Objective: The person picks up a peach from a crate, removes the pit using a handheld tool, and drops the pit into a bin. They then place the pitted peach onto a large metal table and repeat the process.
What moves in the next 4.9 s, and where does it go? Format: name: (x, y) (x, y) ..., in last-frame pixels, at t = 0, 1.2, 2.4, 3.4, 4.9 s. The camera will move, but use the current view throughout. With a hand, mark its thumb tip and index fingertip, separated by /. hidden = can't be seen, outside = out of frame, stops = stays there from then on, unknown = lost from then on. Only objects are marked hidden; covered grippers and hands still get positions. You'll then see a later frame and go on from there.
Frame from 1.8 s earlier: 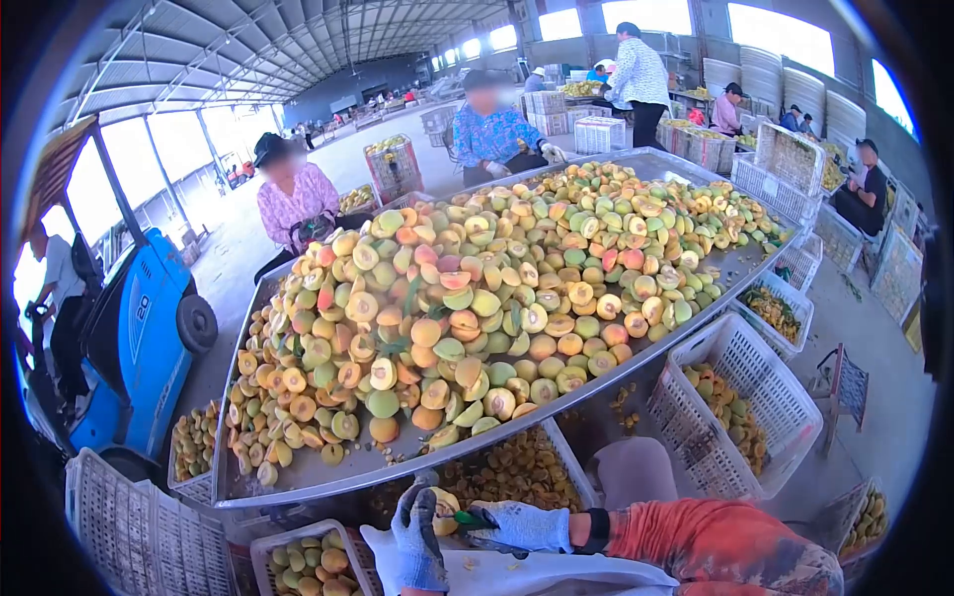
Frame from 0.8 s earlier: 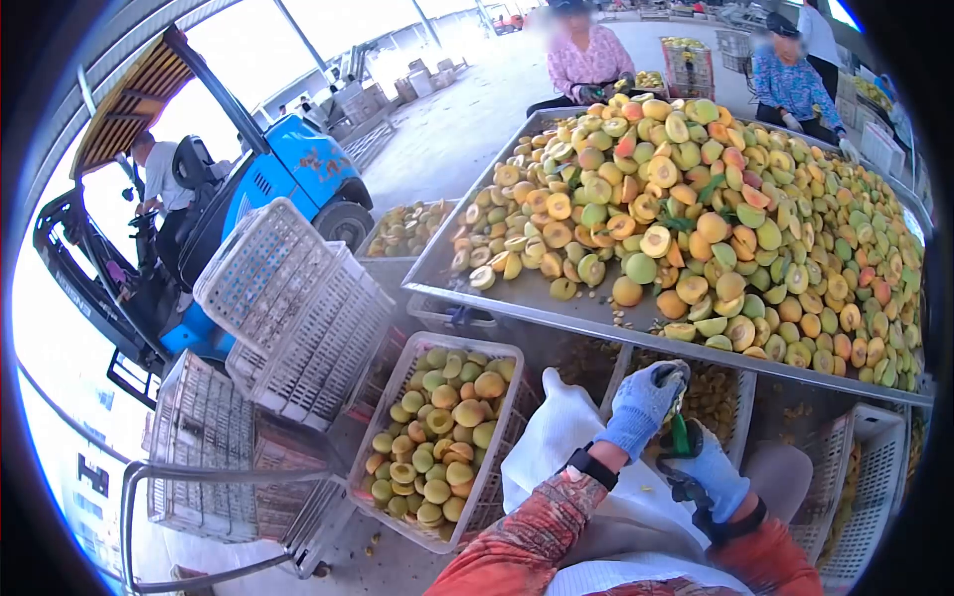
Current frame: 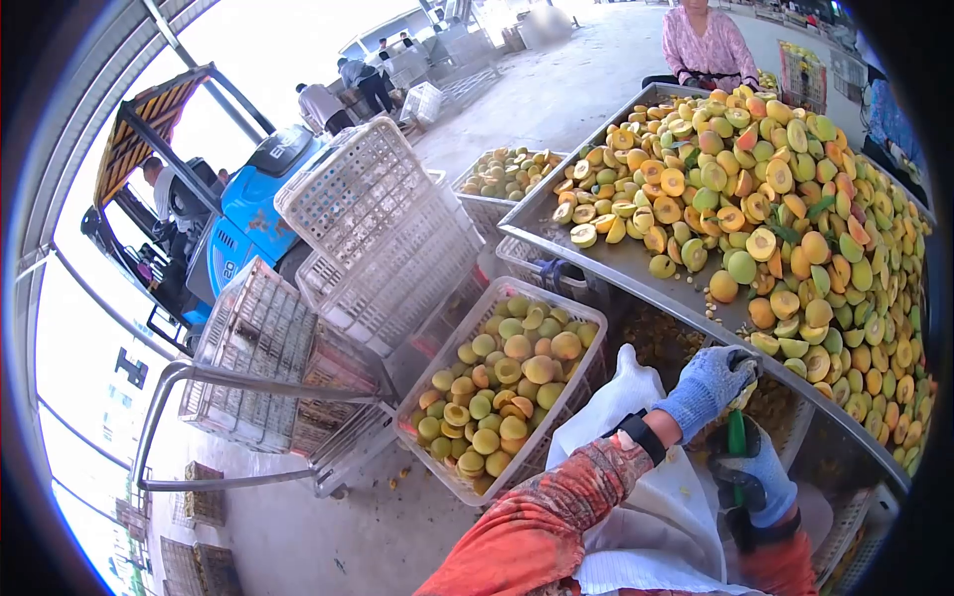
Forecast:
green-handled pitting tool: (736, 432) (783, 421) (741, 412) (735, 414) (736, 424)
orange peach half: (723, 286) (723, 286) (723, 286) (723, 286) (734, 395)
left hand: (750, 368)/(750, 363) (758, 353)/(767, 356) (507, 296)/(501, 290) (617, 263)/(619, 246) (748, 365)/(747, 355)
right hand: (717, 465)/(721, 434) (776, 433)/(792, 418) (728, 416)/(738, 413) (719, 421)/(735, 408) (724, 438)/(735, 424)

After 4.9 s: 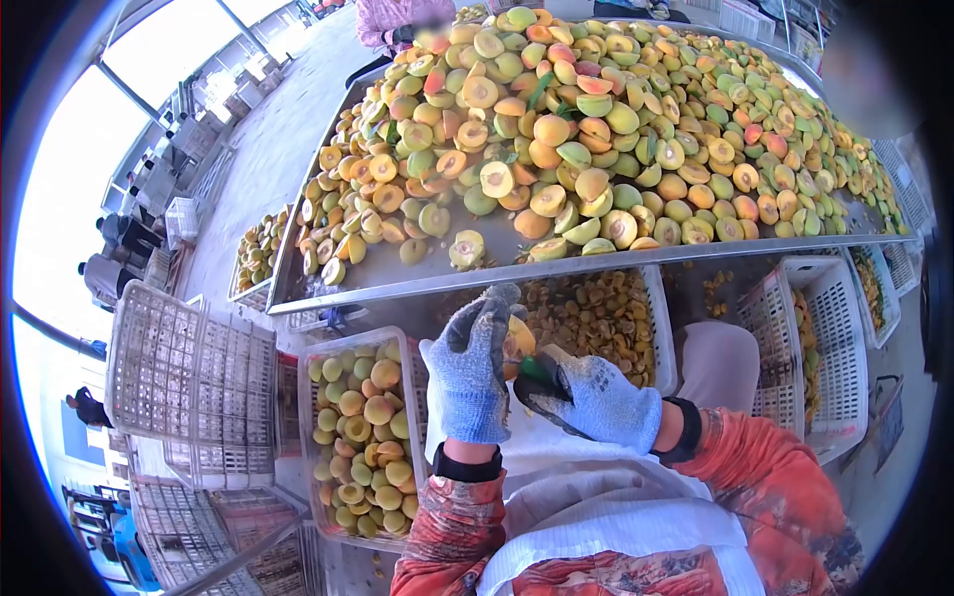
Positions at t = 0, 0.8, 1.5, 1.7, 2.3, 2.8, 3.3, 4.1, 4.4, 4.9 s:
green-handled pitting tool: (532, 371) (593, 362) (636, 358) (627, 352) (572, 316) (566, 332) (576, 332) (550, 334) (527, 346) (543, 389)
orange peach half: (516, 341) (559, 319) (610, 308) (600, 300) (530, 312) (369, 393) hidden hidden hidden hidden
yellow-green peach half: (467, 247) (467, 247) (467, 247) (467, 247) (467, 247) (467, 247) (467, 247) (473, 307) (501, 341) (517, 370)
left hand: (498, 312)/(499, 298) (554, 288)/(548, 273) (611, 274)/(617, 266) (590, 267)/(604, 260) (510, 288)/(524, 282) (351, 388)/(346, 381) (407, 278)/(396, 264) (454, 302)/(468, 281) (463, 312)/(502, 319) (489, 358)/(489, 341)
right hand: (526, 395)/(534, 369) (579, 363)/(568, 380) (625, 345)/(608, 377) (622, 333)/(606, 364) (587, 335)/(588, 305) (559, 356)/(559, 338) (573, 355)/(576, 317) (560, 362)/(557, 315) (539, 371)/(540, 323) (539, 411)/(541, 389)

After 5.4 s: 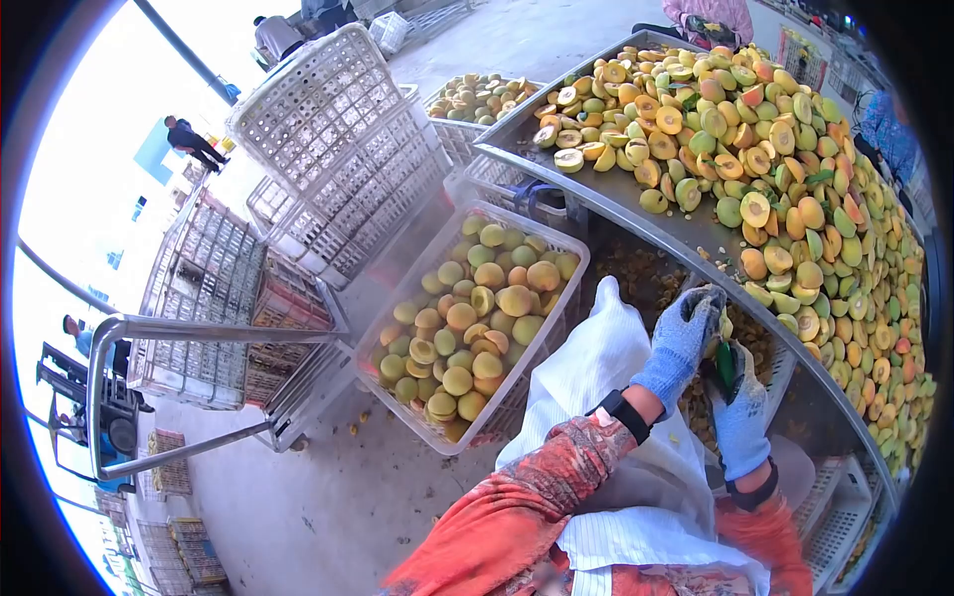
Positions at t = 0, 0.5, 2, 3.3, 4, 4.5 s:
green-handled pitting tool: (724, 362) (734, 386) (775, 390) (748, 357) (755, 369) (774, 386)
yellow-green peach half: (723, 323) hidden (768, 354) (678, 297) hidden hidden
left hand: (713, 310)/(712, 294) (745, 319)/(740, 299) (782, 327)/(784, 325) (658, 266)/(667, 258) (441, 300)/(433, 286) (748, 213)/(743, 180)
right hand: (703, 383)/(721, 351) (713, 403)/(719, 375) (757, 422)/(756, 407) (726, 374)/(735, 350) (742, 380)/(746, 362) (767, 395)/(774, 382)

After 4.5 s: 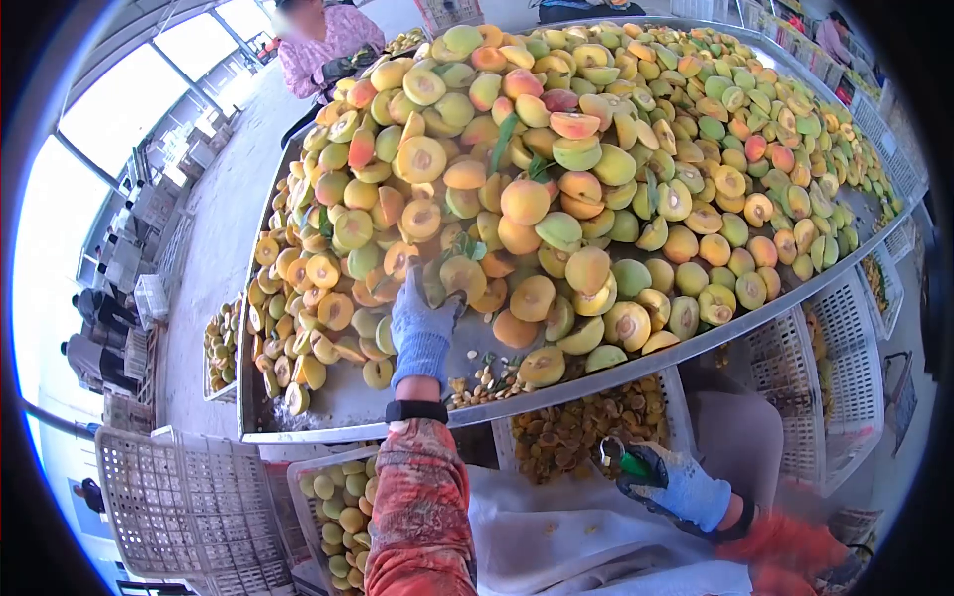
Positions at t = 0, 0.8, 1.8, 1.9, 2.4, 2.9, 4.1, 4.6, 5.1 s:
green-handled pitting tool: (632, 463) (588, 510) (563, 575) (558, 572) (574, 540) (565, 595) (577, 538) (598, 524) (627, 530)
yellow peach half: (462, 277) (547, 497) (521, 569) (516, 564) (532, 533) (509, 548) (556, 502) (575, 485) (602, 484)
left hand: (452, 304)/(417, 272) (525, 502)/(539, 473) (522, 581)/(505, 550) (512, 571)/(495, 546) (528, 538)/(509, 516) (517, 557)/(499, 538) (552, 502)/(541, 481) (555, 483)/(557, 457) (599, 482)/(598, 452)
right hand: (626, 491)/(631, 454) (594, 529)/(599, 495) outside/(562, 578) (552, 595)/(554, 578) (582, 562)/(579, 533) outside/(544, 589) (584, 573)/(582, 556) (605, 556)/(602, 531) (628, 567)/(604, 547)

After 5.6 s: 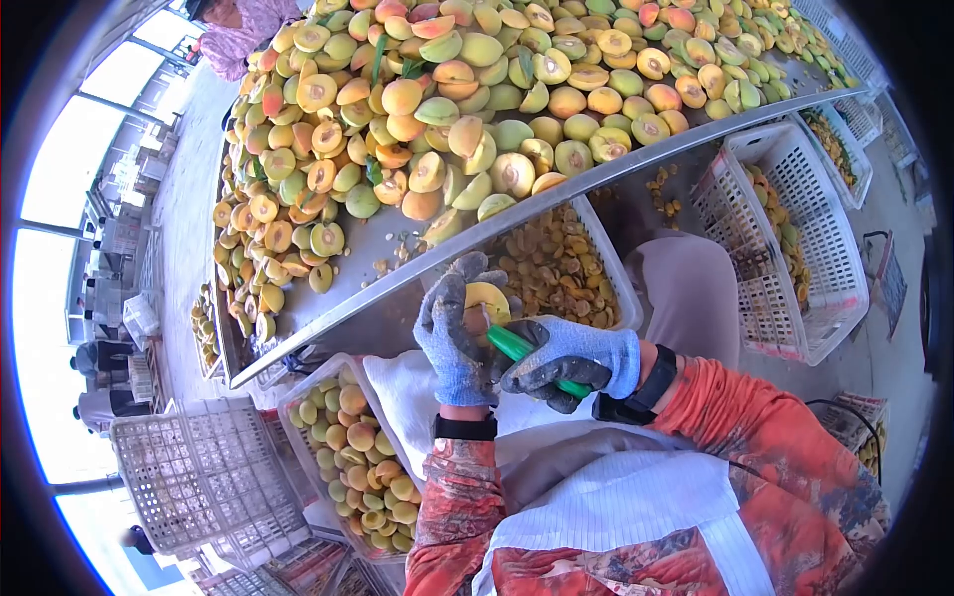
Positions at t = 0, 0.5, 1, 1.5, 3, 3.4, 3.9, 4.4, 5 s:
green-handled pitting tool: (508, 343) (507, 313) (445, 363) (458, 355) (465, 331) (441, 370) (431, 412) (473, 382) (453, 392)
yellow peach half: (484, 305) (431, 323) (416, 341) hidden hidden hidden hidden hidden hidden
yellow-orange peach half: (428, 171) (428, 171) (428, 171) (428, 171) (407, 320) (412, 370) (411, 391) (444, 362) (421, 353)
left hand: (451, 282)/(462, 264) (391, 311)/(416, 285) (381, 339)/(391, 312) (370, 463)/(347, 455) (376, 314)/(382, 285) (387, 368)/(391, 347) (379, 379)/(381, 356) (415, 346)/(415, 328) (384, 341)/(389, 309)
right hand: (511, 379)/(495, 369) (515, 330)/(513, 298) (465, 378)/(439, 353) (458, 382)/(456, 361) (485, 363)/(463, 304) (473, 391)/(440, 346) (432, 440)/(439, 433) (489, 409)/(479, 371) (464, 440)/(455, 412)

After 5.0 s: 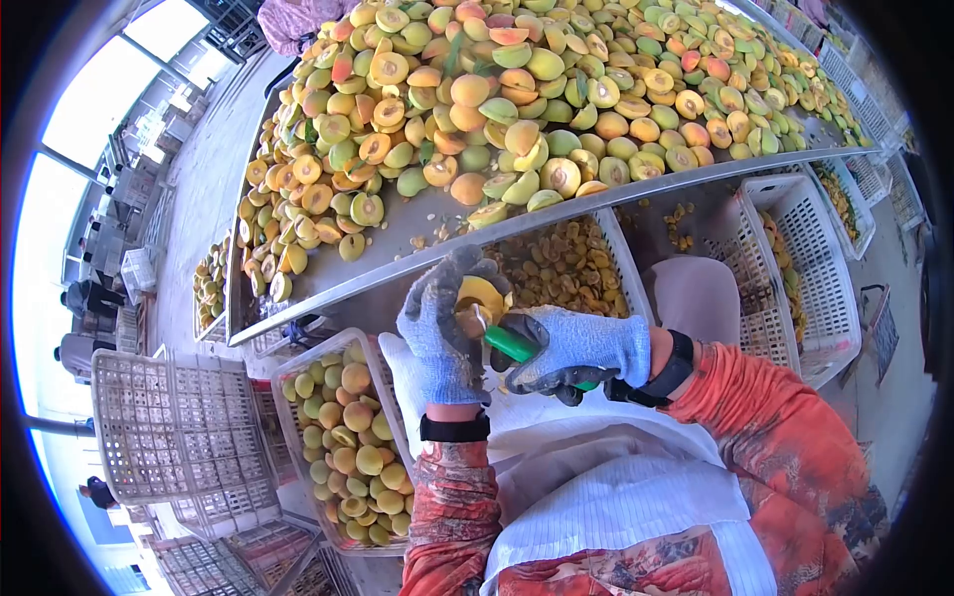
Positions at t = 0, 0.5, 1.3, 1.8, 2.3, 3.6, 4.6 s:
green-handled pitting tool: (507, 341) (523, 280) (449, 357) (492, 308) (553, 289) (501, 358) (547, 350)
yellow-orange peach half: (479, 302) (491, 289) (383, 361) hidden hidden hidden hidden
yellow peach half: hidden hidden hidden hidden hidden (463, 333) (520, 320)
left hand: (446, 283)/(454, 257) (499, 289)/(476, 255) (358, 350)/(363, 333) (326, 439)/(305, 436) (444, 195)/(429, 178) (451, 313)/(452, 291) (500, 286)/(505, 272)
right hand: (514, 388)/(501, 366) (518, 300)/(512, 280) (454, 380)/(450, 362) (486, 337)/(490, 305) (552, 313)/(558, 286) (503, 377)/(506, 370) (564, 393)/(550, 369)

